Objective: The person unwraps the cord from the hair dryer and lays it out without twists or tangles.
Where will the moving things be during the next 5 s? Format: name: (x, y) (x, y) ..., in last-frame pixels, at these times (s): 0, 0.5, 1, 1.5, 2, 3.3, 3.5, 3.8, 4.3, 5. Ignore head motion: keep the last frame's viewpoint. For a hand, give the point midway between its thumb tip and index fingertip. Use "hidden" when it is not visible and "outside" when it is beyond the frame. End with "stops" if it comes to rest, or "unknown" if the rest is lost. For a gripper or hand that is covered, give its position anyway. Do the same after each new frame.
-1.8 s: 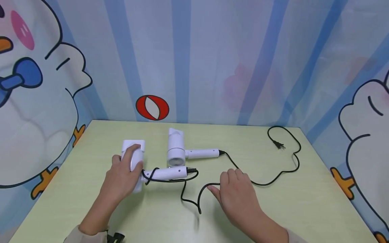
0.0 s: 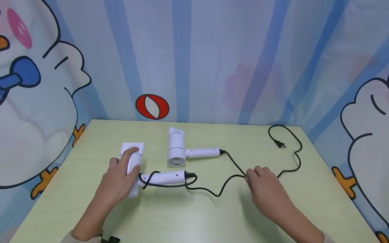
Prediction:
white hair dryer: (143, 178) (142, 179) (147, 180) (149, 180) (151, 183) (151, 184) stops
black power cord with plug: (211, 192) (209, 191) (212, 187) (213, 188) (212, 186) (212, 186) (212, 187) (212, 189) (213, 178) (209, 163)
left hand: (142, 154) (141, 155) (146, 155) (147, 156) (149, 158) stops
right hand: (243, 177) (256, 198) (272, 198) (273, 194) (236, 171) (214, 172) (216, 179) (220, 183) (224, 176) (227, 169)

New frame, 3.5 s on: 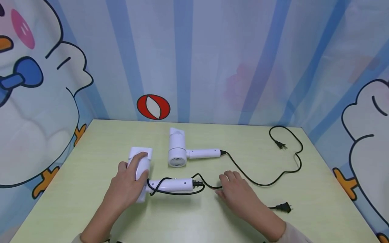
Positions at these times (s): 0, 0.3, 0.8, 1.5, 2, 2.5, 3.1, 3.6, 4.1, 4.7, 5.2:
black power cord with plug: (213, 188) (213, 189) (213, 178) (210, 163) (209, 164) (208, 164) (207, 170) (206, 180) (203, 191) (199, 207) (197, 211)
right hand: (217, 180) (221, 184) (225, 177) (227, 170) (228, 167) (229, 161) (228, 161) (226, 170) (224, 177) (218, 185) (217, 188)

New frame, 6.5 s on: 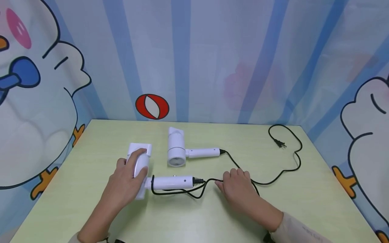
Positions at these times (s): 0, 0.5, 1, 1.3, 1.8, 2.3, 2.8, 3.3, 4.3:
black power cord with plug: (201, 195) (206, 180) (208, 177) (210, 178) (212, 177) (214, 178) (214, 182) (212, 187) (211, 201)
right hand: (220, 180) (222, 172) (223, 168) (225, 164) (227, 161) (230, 159) (231, 163) (230, 168) (228, 179)

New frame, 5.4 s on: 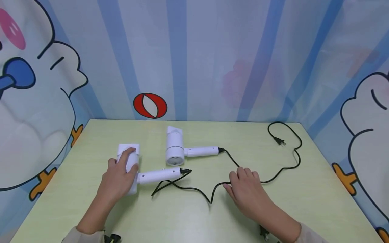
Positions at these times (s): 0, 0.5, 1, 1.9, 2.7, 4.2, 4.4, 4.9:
white hair dryer: (140, 178) (139, 177) (138, 177) (136, 178) (123, 171) (112, 161) (110, 159) (105, 158)
black power cord with plug: (211, 202) (212, 202) (211, 202) (209, 209) (214, 216) (228, 197) (232, 197) (235, 203)
left hand: (139, 153) (138, 154) (137, 154) (137, 154) (125, 150) (115, 142) stops
right hand: (227, 182) (231, 179) (250, 197) (264, 206) (285, 197) (299, 201) (303, 200) (317, 198)

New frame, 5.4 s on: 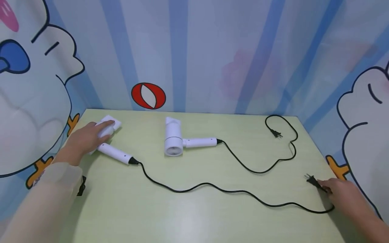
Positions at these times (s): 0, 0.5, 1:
white hair dryer: (105, 144) (119, 141) (127, 141)
black power cord with plug: (237, 192) (228, 201) (222, 207)
left hand: (118, 130) (129, 126) (138, 127)
right hand: (313, 181) (298, 175) (288, 171)

